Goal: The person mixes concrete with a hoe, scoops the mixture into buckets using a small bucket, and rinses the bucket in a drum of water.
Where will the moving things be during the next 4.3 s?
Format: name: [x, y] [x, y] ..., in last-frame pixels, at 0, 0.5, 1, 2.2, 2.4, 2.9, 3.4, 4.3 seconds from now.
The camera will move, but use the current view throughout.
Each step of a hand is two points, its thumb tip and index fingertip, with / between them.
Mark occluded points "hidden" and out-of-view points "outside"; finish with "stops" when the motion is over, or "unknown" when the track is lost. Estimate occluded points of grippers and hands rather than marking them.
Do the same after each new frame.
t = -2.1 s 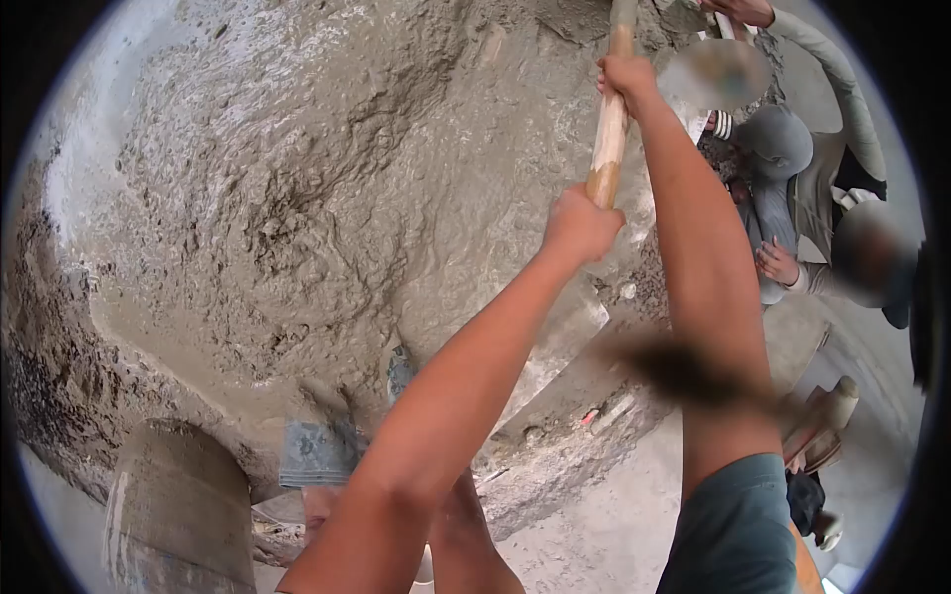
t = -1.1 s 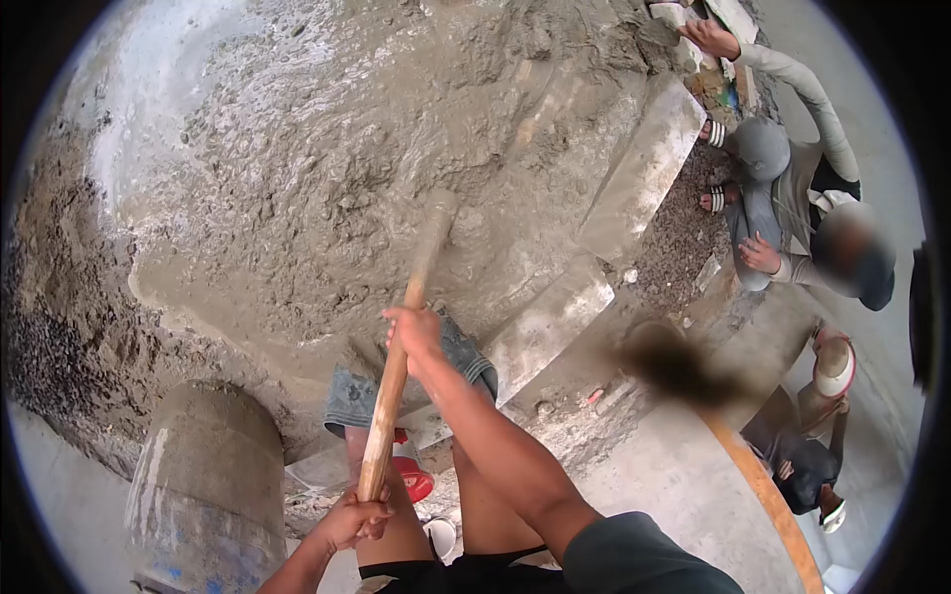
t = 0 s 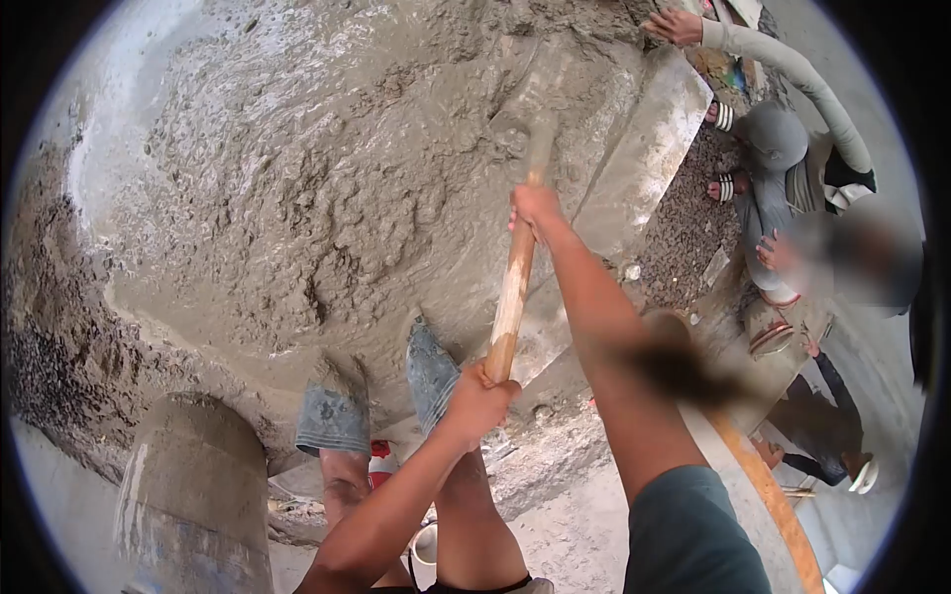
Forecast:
hoe with wooden handle: [528, 223] [412, 348] [290, 446] [412, 275] [360, 352] [429, 258] [431, 289] [512, 316]
left hand: [517, 388]/[509, 378] [367, 525]/[362, 511] [225, 515]/[219, 504] [345, 438]/[333, 424] [308, 528]/[292, 503] [343, 432]/[330, 417] [372, 399]/[366, 382] outside
right hand: [513, 193]/[509, 197] [409, 307]/[412, 313] [261, 431]/[271, 438] [398, 261]/[398, 265] [339, 353]/[343, 359] [410, 248]/[418, 257] [440, 242]/[443, 241] [449, 313]/[461, 311]

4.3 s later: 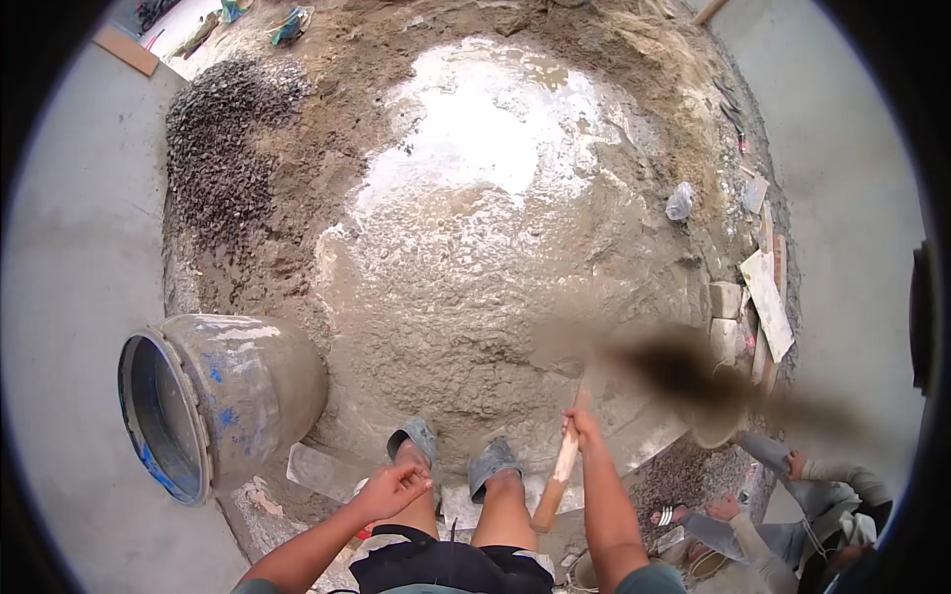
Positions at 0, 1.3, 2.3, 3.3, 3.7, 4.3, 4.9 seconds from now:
hoe with wooden handle: [574, 431] hidden [621, 189] [612, 186] stops
small red and white paint bucket: [376, 516] [376, 516] [376, 516] [376, 516] [376, 516] [371, 515] [356, 487]
left hand: [429, 487]/[422, 477] [302, 428]/[304, 431] [546, 499]/[550, 506] [538, 527]/[544, 525] [502, 564]/[506, 562] [353, 532]/[353, 552] [330, 541]/[333, 538]
right hand: [562, 412]/[565, 414] [606, 491]/[611, 494] [641, 210]/[655, 210] [402, 247]/[400, 223] [211, 479]/[181, 475] [224, 465]/[205, 448] [218, 465]/[197, 452]

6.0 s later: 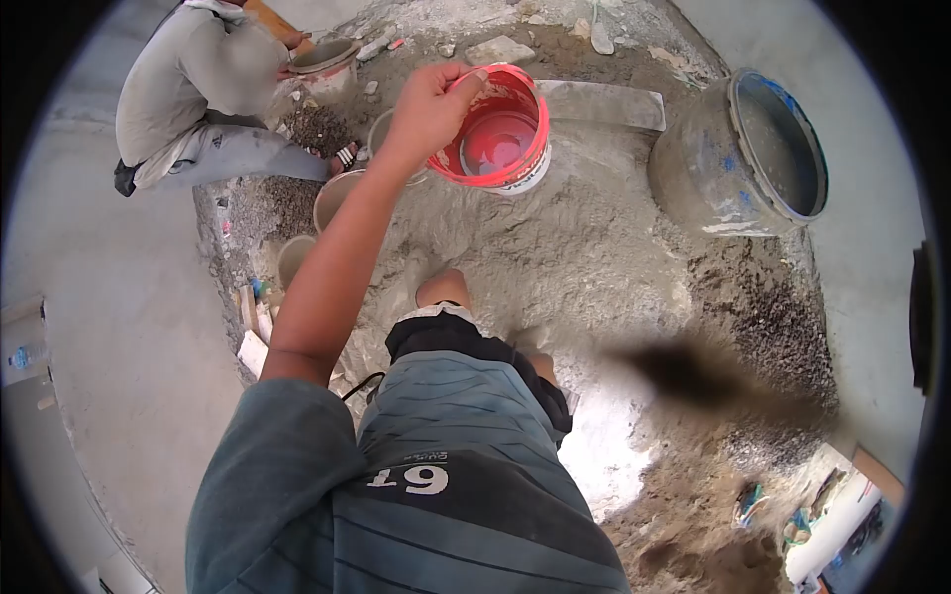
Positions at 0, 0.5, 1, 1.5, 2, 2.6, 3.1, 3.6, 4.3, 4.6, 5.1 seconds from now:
small red and white paint bucket: [493, 131] [446, 152] [514, 184] [570, 305] [653, 348] [601, 307] [523, 266] [493, 250] [482, 146] [473, 128] [460, 157]
left hand: [482, 79]/[485, 92] [390, 114]/[394, 120] [442, 168]/[448, 144] [613, 305]/[610, 292] [645, 328]/[640, 323] [577, 265]/[571, 267] [518, 237]/[514, 236] [504, 187]/[493, 177] [474, 87]/[463, 85] [472, 82]/[466, 85] [477, 126]/[475, 131]
right hand: [574, 475]/[572, 475] [568, 310]/[575, 310] [527, 219]/[508, 194] [616, 329]/[601, 333] [671, 337]/[673, 359] [621, 278]/[628, 299] [557, 248]/[556, 261] [550, 219]/[524, 209] [510, 132]/[492, 120] [505, 112]/[492, 122] [530, 160]/[546, 157]

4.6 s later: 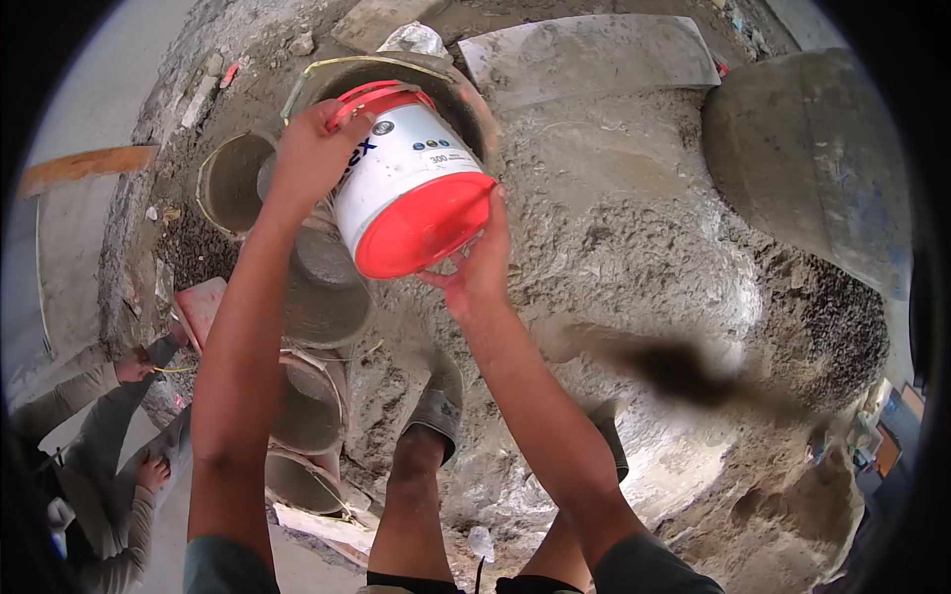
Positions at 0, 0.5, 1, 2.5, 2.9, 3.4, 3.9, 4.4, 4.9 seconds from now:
small red and white paint bucket: [409, 181] [550, 328] [730, 391] [514, 344] [537, 408] [384, 381] [318, 333] [583, 449] [674, 442]
left hand: [370, 123]/[357, 134] [451, 272]/[446, 275] [724, 370]/[722, 366] [490, 379]/[486, 381] [561, 479]/[540, 463] [355, 466]/[333, 433] [249, 313]/[251, 311] [540, 437]/[536, 433] [663, 439]/[658, 432]
right hand: [504, 191]/[463, 201] [636, 362]/[660, 326] [757, 406]/[746, 399] [529, 318]/[541, 313] [592, 349]/[557, 360] [490, 339]/[434, 336] [367, 328]/[373, 333] [619, 450]/[623, 433] [691, 441]/[686, 447]

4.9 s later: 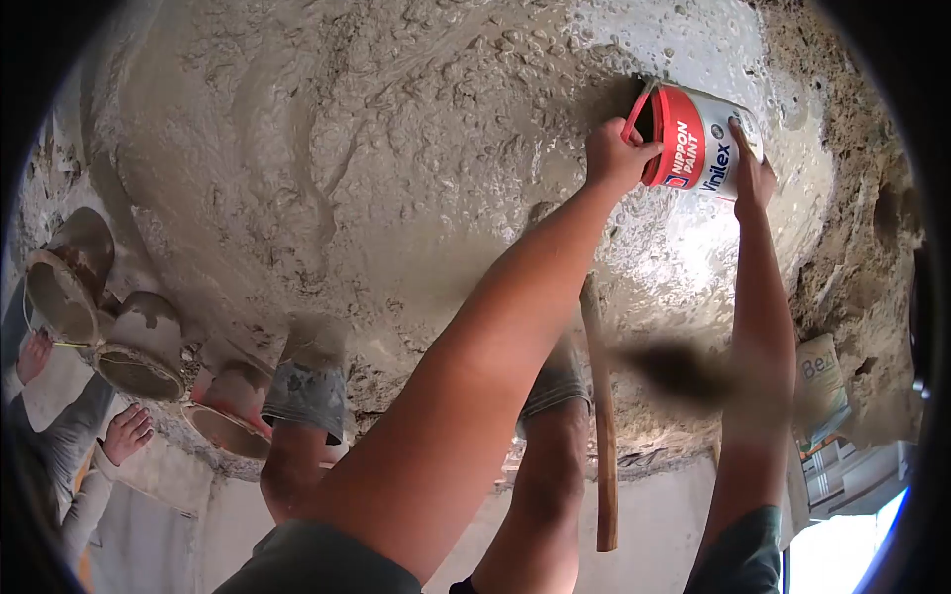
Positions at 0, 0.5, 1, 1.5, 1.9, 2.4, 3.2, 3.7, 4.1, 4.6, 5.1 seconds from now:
small red and white paint bucket: [698, 143] [417, 179] [226, 264] [164, 419] [192, 462] [206, 461] [343, 300] [572, 119] [278, 180] [185, 252] [151, 323]
left hand: [662, 149]/[638, 141] [348, 190]/[351, 208] [192, 307]/[200, 316] [148, 509]/[147, 496] [182, 515]/[191, 521] [204, 481]/[213, 484] [266, 333]/[268, 319] [504, 98]/[491, 106] [229, 187]/[236, 194] [156, 284]/[161, 288] [110, 389]/[115, 395]
right hand: [733, 123]/[742, 143] [459, 130]/[519, 145] [251, 221]/[275, 219] [163, 316]/[180, 318] [195, 387]/[203, 399] [196, 444]/[211, 421] [450, 269]/[458, 235] [624, 103]/[651, 120] [297, 148]/[357, 141] [201, 235]/[230, 216] [199, 228]/[202, 238]

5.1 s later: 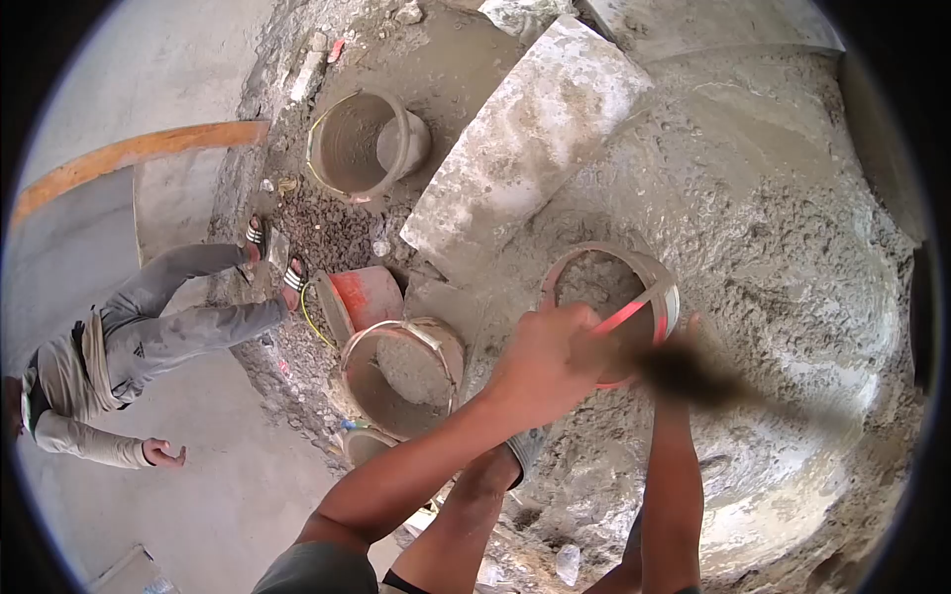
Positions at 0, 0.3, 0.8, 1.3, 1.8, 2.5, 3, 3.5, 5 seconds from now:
small red and white paint bucket: [609, 309] [504, 313] [341, 174] [261, 198] [736, 475] [759, 474] [680, 386] [631, 339] [563, 418]
left hand: [602, 339]/[589, 347] [375, 304]/[373, 315] [301, 150]/[306, 157] [250, 199]/[263, 189] [728, 466]/[714, 443] [746, 456]/[741, 459] [668, 334]/[662, 343] [624, 295]/[616, 298] [511, 504]/[486, 491]
right hand: [692, 317]/[657, 299] [620, 273]/[574, 260] [361, 171]/[381, 176] [269, 233]/[258, 188] [764, 496]/[755, 488] [784, 479]/[779, 481] [718, 396]/[709, 400] [653, 355]/[646, 355] [650, 417]/[611, 388]

